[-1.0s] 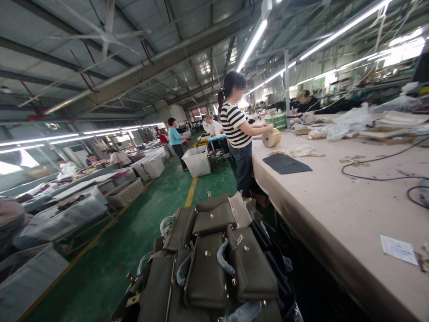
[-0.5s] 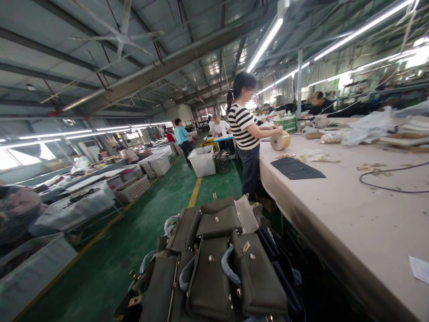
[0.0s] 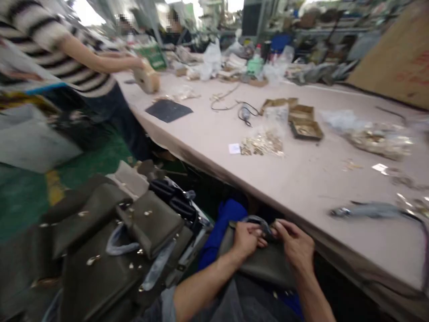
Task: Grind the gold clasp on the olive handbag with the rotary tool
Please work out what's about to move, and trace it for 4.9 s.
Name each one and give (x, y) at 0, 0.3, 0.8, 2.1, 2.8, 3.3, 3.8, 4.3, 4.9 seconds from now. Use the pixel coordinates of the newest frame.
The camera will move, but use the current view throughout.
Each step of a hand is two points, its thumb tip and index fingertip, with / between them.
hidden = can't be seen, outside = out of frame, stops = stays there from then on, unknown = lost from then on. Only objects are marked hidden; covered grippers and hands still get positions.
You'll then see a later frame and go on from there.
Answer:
olive handbag with gold clasp: (258, 259) (261, 264) (261, 264) (261, 267) (262, 268) (261, 269) (261, 270) (261, 271) (265, 270)
left hand: (270, 229)/(269, 231) (269, 232)/(271, 231) (269, 235)/(274, 234) (268, 238)/(274, 239) (268, 236)/(272, 233) (267, 237)/(271, 233) (268, 238)/(272, 235) (269, 238)/(274, 234) (272, 242)/(276, 239)
right hand: (279, 221)/(278, 219) (278, 228)/(275, 226) (272, 229)/(271, 228) stops

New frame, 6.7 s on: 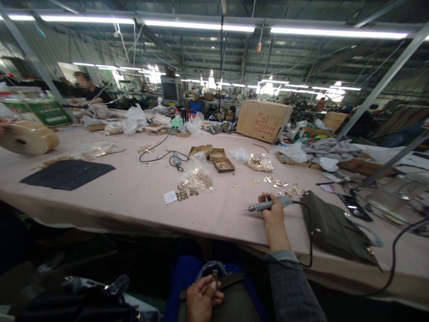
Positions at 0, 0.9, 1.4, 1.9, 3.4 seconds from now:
olive handbag with gold clasp: (227, 302) (229, 293) (229, 294) (228, 294) outside
grey corded rotary tool: hidden (265, 198) (265, 199) (266, 199) (240, 251)

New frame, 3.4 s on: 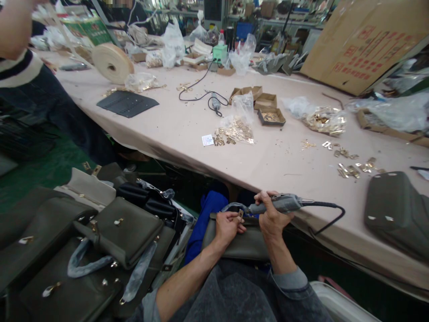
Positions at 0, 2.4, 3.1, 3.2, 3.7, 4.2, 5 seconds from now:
olive handbag with gold clasp: (241, 243) (246, 236) (249, 231) stops
grey corded rotary tool: (276, 205) hidden (331, 168) stops
left hand: (243, 217)/(244, 218) (248, 209)/(248, 209) (244, 208)/(243, 209) stops

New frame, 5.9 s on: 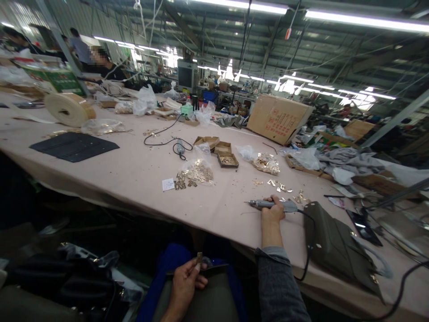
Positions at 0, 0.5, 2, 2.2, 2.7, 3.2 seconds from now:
olive handbag with gold clasp: (209, 298) (208, 281) (201, 320) stops
grey corded rotary tool: (273, 206) (274, 214) (232, 265) (230, 266) (222, 272) (214, 268)
left hand: (203, 263)/(204, 260) (197, 264)/(203, 264) (202, 273)/(208, 268) (203, 270)/(208, 268) (204, 269)/(209, 268) (202, 275)/(208, 274)
right hand: (275, 193)/(278, 201) (269, 203)/(275, 206) (225, 249)/(232, 250) (221, 250)/(227, 254) (208, 260)/(212, 259) (196, 263)/(203, 259)

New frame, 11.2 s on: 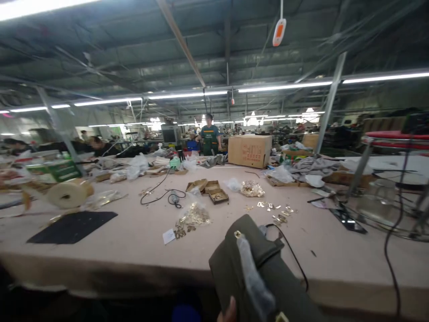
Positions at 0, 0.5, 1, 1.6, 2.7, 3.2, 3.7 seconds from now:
small gold metal fitting: hidden hidden hidden hidden (283, 218) (288, 229) (257, 237)

